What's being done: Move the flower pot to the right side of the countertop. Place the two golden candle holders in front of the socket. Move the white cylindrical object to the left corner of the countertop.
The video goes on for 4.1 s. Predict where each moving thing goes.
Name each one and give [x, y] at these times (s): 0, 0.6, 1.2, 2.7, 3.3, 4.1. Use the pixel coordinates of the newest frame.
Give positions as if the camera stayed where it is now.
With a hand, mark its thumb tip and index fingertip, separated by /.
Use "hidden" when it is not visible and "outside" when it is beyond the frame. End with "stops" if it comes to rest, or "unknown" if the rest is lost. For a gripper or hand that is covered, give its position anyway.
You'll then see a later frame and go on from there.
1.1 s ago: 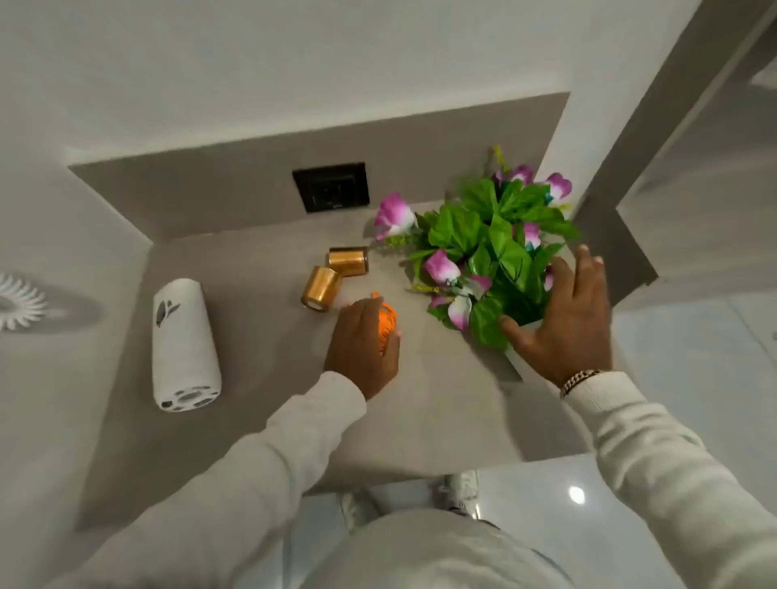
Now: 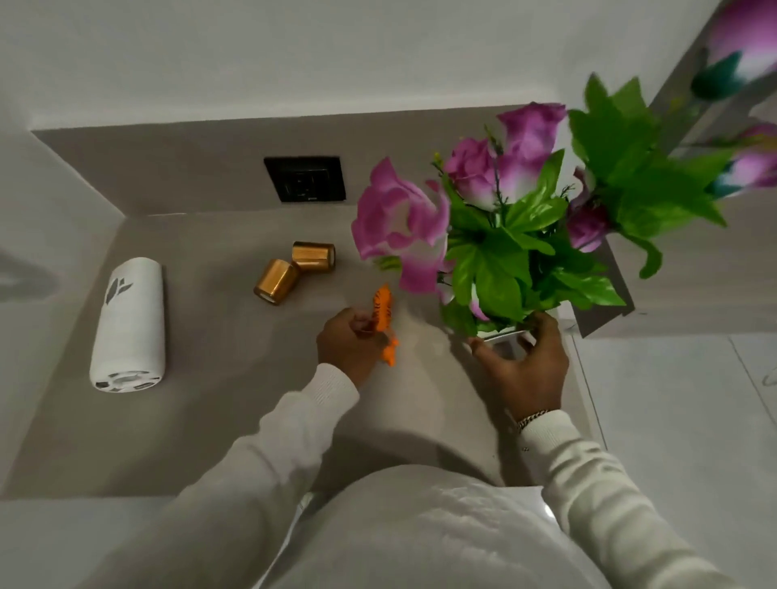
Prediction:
white pot with purple flowers: [516, 237] [519, 149] [504, 148] stops
orange tiger figurine: [385, 322] [415, 236] stops
golden candle holder: [277, 281] [277, 281] [290, 270] [282, 217] stops
golden candle holder: [313, 256] [313, 256] [313, 256] [334, 214] stops
white cylindrical air freshener: [130, 324] [130, 324] [130, 324] [130, 324] [143, 319] [129, 287]
left hand: [384, 338]/[382, 324] [424, 241]/[417, 233] [308, 265]/[284, 244] [296, 229]/[276, 206] [164, 313]/[104, 299] [169, 304]/[95, 296]
right hand: [468, 339]/[513, 310] [475, 228]/[523, 202] [393, 256]/[416, 222] [325, 229]/[344, 212] [258, 327]/[266, 291] [210, 328]/[218, 282]

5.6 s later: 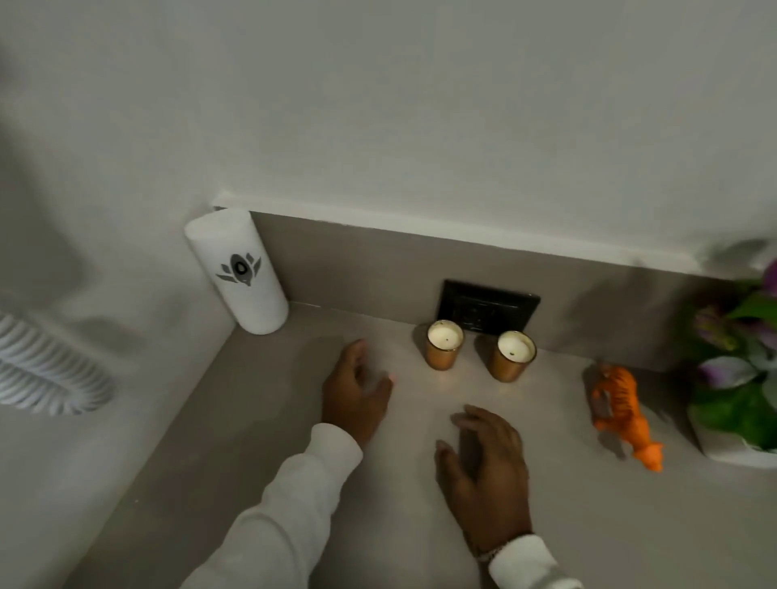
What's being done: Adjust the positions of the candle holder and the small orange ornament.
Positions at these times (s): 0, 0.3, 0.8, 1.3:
golden candle holder: [511, 356] [511, 356] [519, 348] [537, 360]
left hand: [392, 375]/[370, 343] [455, 370]/[427, 331] [439, 356]/[415, 334] [646, 471]/[622, 407]
right hand: [440, 444]/[454, 420] [482, 383]/[539, 366] [499, 364]/[534, 350] [750, 504]/outside

